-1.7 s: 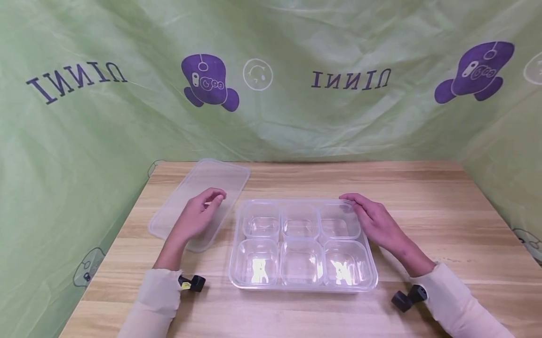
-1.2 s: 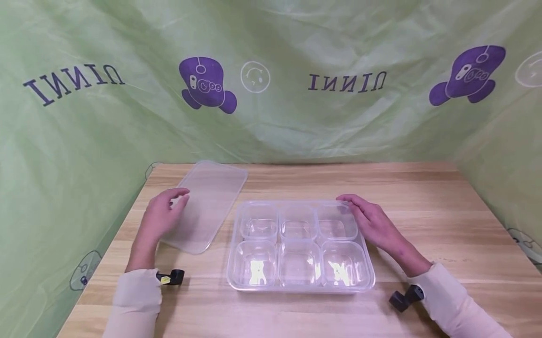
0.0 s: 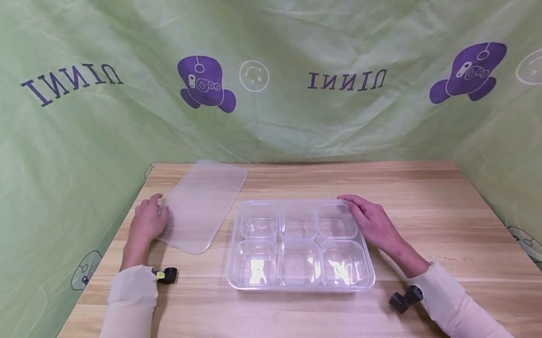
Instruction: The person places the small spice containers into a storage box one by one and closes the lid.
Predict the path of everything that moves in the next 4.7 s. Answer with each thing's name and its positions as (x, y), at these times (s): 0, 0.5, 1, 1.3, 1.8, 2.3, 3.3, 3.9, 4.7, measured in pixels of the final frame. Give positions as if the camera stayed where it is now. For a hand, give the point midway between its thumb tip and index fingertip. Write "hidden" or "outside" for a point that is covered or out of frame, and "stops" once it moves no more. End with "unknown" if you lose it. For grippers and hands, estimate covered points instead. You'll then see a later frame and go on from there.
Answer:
translucent rectangular plastic lid: (200, 204) (199, 205) (199, 204) (201, 203) (203, 201) (205, 199) (213, 182) (228, 179) (259, 179)
left hand: (162, 201) (159, 207) (157, 206) (158, 202) (162, 199) (162, 193) (170, 182) (189, 188) (223, 208)
right hand: (345, 200) (345, 200) (344, 200) (345, 200) (346, 200) (346, 200) (345, 201) (341, 191) (336, 181)

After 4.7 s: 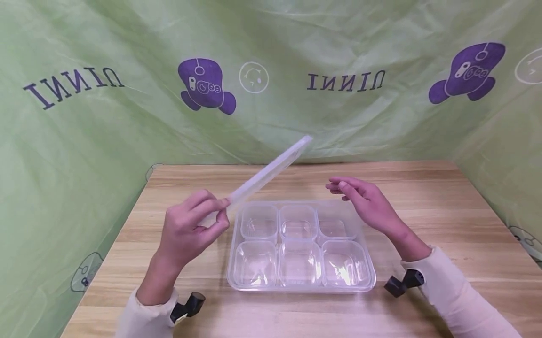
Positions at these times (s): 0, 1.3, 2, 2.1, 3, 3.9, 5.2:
translucent rectangular plastic lid: (258, 179) (280, 202) (278, 191) (280, 191) (293, 200) (300, 208) (301, 230)
left hand: (223, 209) (252, 232) (233, 220) (229, 216) (222, 188) (233, 196) (238, 211)
right hand: (336, 182) (340, 188) (342, 188) (344, 189) (361, 202) (366, 197) (358, 206)

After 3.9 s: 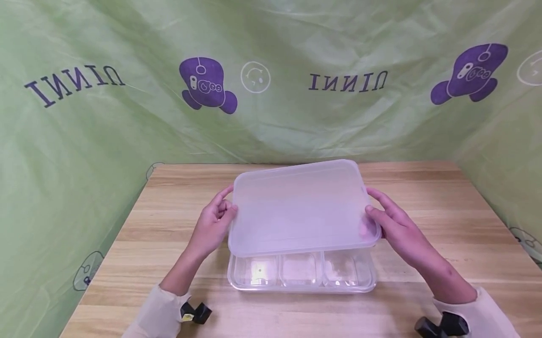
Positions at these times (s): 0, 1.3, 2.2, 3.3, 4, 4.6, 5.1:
translucent rectangular plastic lid: (302, 208) (302, 231) (301, 239) stops
left hand: (234, 196) (238, 211) (238, 216) (239, 218) (239, 218) (242, 209) (244, 205)
right hand: (368, 198) (360, 207) (360, 214) (357, 221) (357, 217) (355, 207) (352, 203)

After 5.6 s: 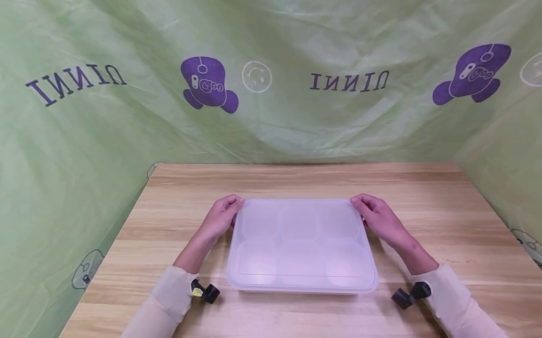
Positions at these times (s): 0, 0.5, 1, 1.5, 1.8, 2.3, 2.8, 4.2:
left hand: (244, 205) (245, 204) (245, 201) (243, 208) (240, 220) (239, 241) (238, 246) (239, 247)
right hand: (352, 204) (352, 203) (352, 200) (358, 204) (361, 218) (363, 239) (368, 247) (366, 247)

